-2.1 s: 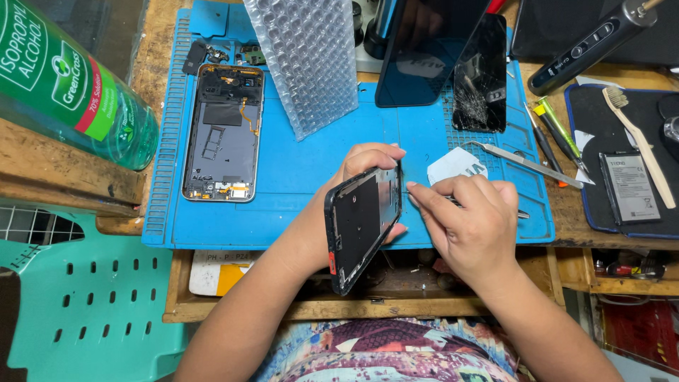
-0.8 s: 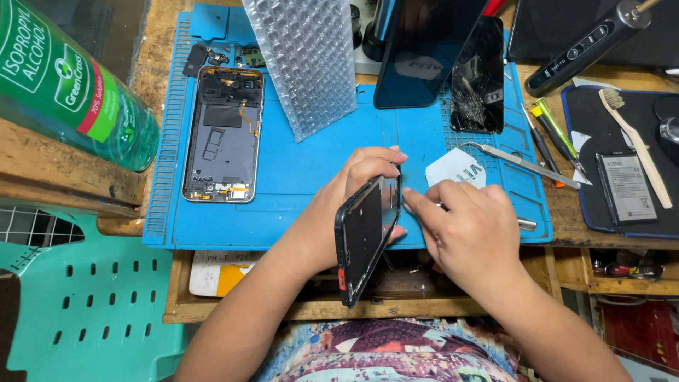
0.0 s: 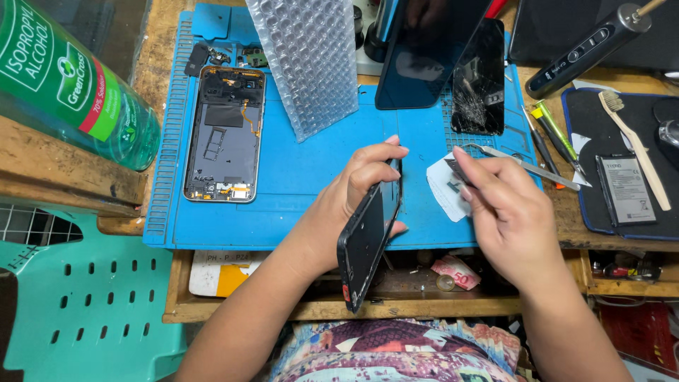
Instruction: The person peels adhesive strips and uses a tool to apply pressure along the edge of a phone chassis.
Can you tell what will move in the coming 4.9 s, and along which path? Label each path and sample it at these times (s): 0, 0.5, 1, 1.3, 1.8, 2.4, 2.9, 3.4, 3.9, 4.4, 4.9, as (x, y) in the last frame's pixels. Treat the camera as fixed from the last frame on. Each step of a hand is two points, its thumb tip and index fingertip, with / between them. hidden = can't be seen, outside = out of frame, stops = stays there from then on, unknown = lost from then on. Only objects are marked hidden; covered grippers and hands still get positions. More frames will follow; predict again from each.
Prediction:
silver metal utility knife: (469, 179) (467, 203) (463, 211) (464, 213) (463, 215) (514, 173) (504, 171) (473, 209) (478, 200) (473, 200) (479, 204)
right hand: (467, 193)/(455, 157) (434, 209)/(420, 196) (426, 210)/(412, 193) (425, 210)/(411, 196) (426, 214)/(412, 198) (501, 183)/(520, 145) (496, 190)/(494, 169) (481, 207)/(463, 183) (448, 197)/(435, 178) (415, 195)/(416, 191) (415, 198)/(415, 194)

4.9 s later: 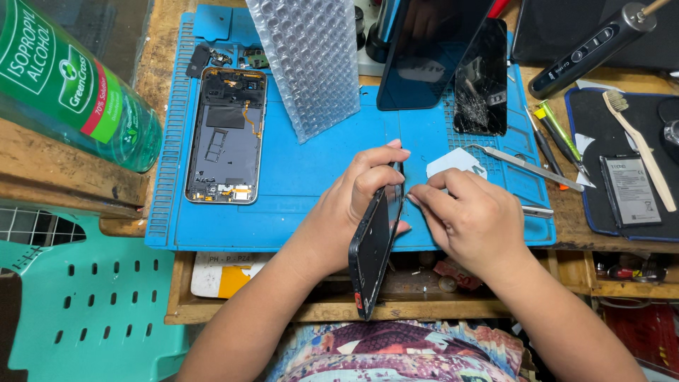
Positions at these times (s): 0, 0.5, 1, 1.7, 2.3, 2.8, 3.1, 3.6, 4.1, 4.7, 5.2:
black phone chassis frame: (376, 241) (375, 242) (375, 241) (374, 240) (377, 242) (379, 242) (381, 243) (392, 249) (385, 246) stops
silver metal utility knife: (480, 205) (474, 202) (472, 205) (470, 205) (473, 207) (473, 207) (475, 210) (477, 212) (472, 208) (475, 208) (472, 186)
left hand: (414, 229)/(396, 180) (412, 226)/(396, 176) (411, 226)/(396, 176) (412, 226)/(395, 176) (412, 225)/(397, 177) (412, 223)/(398, 176) (414, 224)/(402, 176) (408, 223)/(412, 187) (414, 224)/(402, 178) (413, 224)/(404, 181) (412, 214)/(402, 179)
right hand: (415, 199)/(416, 195) (425, 205)/(415, 193) (428, 210)/(414, 201) (423, 208)/(413, 199) (426, 209)/(415, 197) (425, 209)/(414, 197) (425, 214)/(413, 195) (426, 218)/(411, 197) (426, 207)/(414, 195) (425, 213)/(413, 202) (416, 183)/(421, 172)

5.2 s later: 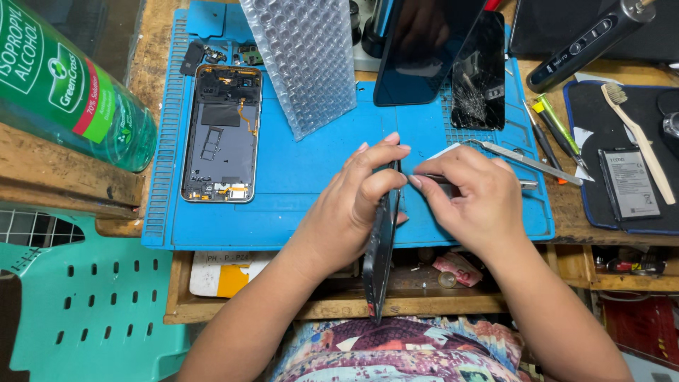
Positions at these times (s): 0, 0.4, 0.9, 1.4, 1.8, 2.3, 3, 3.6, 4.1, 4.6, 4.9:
silver metal utility knife: (470, 184) (468, 184) (473, 187) (476, 189) (477, 189) (477, 190) (473, 197) stops
right hand: (413, 181)/(418, 170) (413, 184)/(419, 182) (412, 185)/(416, 185) (410, 186)/(416, 186) (411, 187)/(415, 187) (411, 188)/(415, 186) (411, 192)/(417, 191) (410, 191)/(416, 191) (413, 194)/(418, 189) (421, 201)/(413, 189) (420, 204)/(409, 193)

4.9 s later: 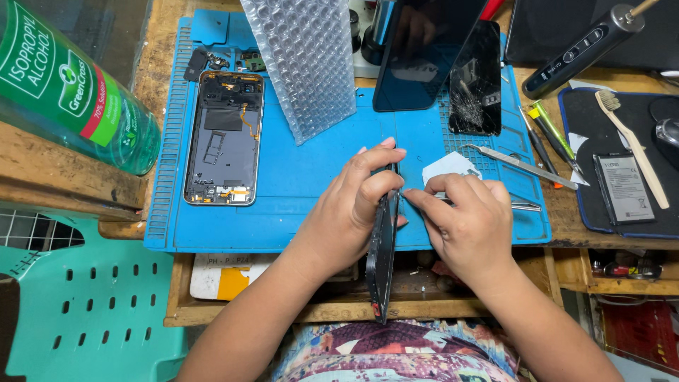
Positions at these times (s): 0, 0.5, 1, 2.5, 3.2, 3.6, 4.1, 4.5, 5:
silver metal utility knife: (469, 199) (467, 202) (467, 203) (468, 197) (442, 188) (431, 188) (433, 188) (430, 187) (445, 198)
left hand: (410, 216)/(396, 180) (409, 217)/(399, 180) (407, 219)/(399, 183) (409, 219)/(399, 185) (412, 218)/(400, 200) (411, 212)/(399, 198) (409, 212)/(399, 197) (402, 209)/(402, 201) (409, 212)/(395, 175)
right hand: (419, 208)/(408, 196) (416, 205)/(406, 191) (419, 205)/(409, 193) (418, 196)/(417, 179) (414, 189)/(410, 180) (412, 187)/(410, 176) (415, 189)/(412, 177) (411, 188)/(407, 179) (415, 191)/(425, 190)

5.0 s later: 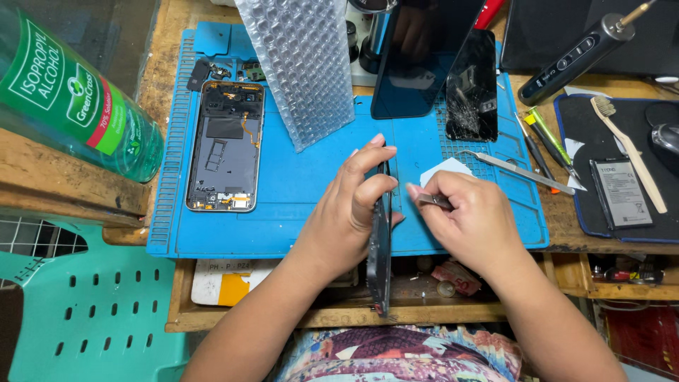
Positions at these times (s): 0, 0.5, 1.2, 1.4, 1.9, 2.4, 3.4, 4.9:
black phone chassis frame: (380, 240) (373, 220) (367, 218) (366, 218) (368, 218) (367, 219) (380, 225) (383, 238)
silver metal utility knife: (442, 203) (468, 189) (458, 183) (457, 183) (455, 184) (455, 186) (459, 180) (457, 186)
left hand: (407, 216)/(391, 180) (412, 232)/(389, 175) unknown
right hand: (413, 195)/(423, 194) (424, 178)/(417, 161) (407, 179)/(404, 171) (407, 179)/(402, 171) (406, 180)/(400, 169) (403, 182)/(400, 173) (415, 181)/(411, 174) (414, 197)/(402, 186)

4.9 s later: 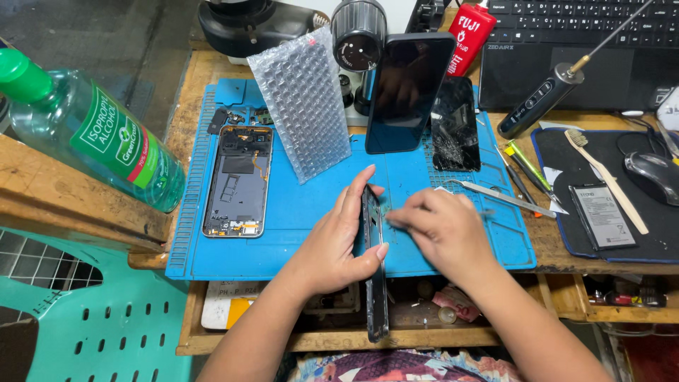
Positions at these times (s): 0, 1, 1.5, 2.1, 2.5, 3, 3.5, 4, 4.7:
silver metal utility knife: (441, 215) (440, 201) stops
left hand: (384, 253)/(369, 165) (376, 238)/(352, 158) (373, 230)/(350, 158) (374, 231)/(349, 157) (374, 232)/(351, 156) (370, 227)/(348, 156) stops
right hand: (404, 227)/(393, 216) (390, 203)/(392, 201) stops

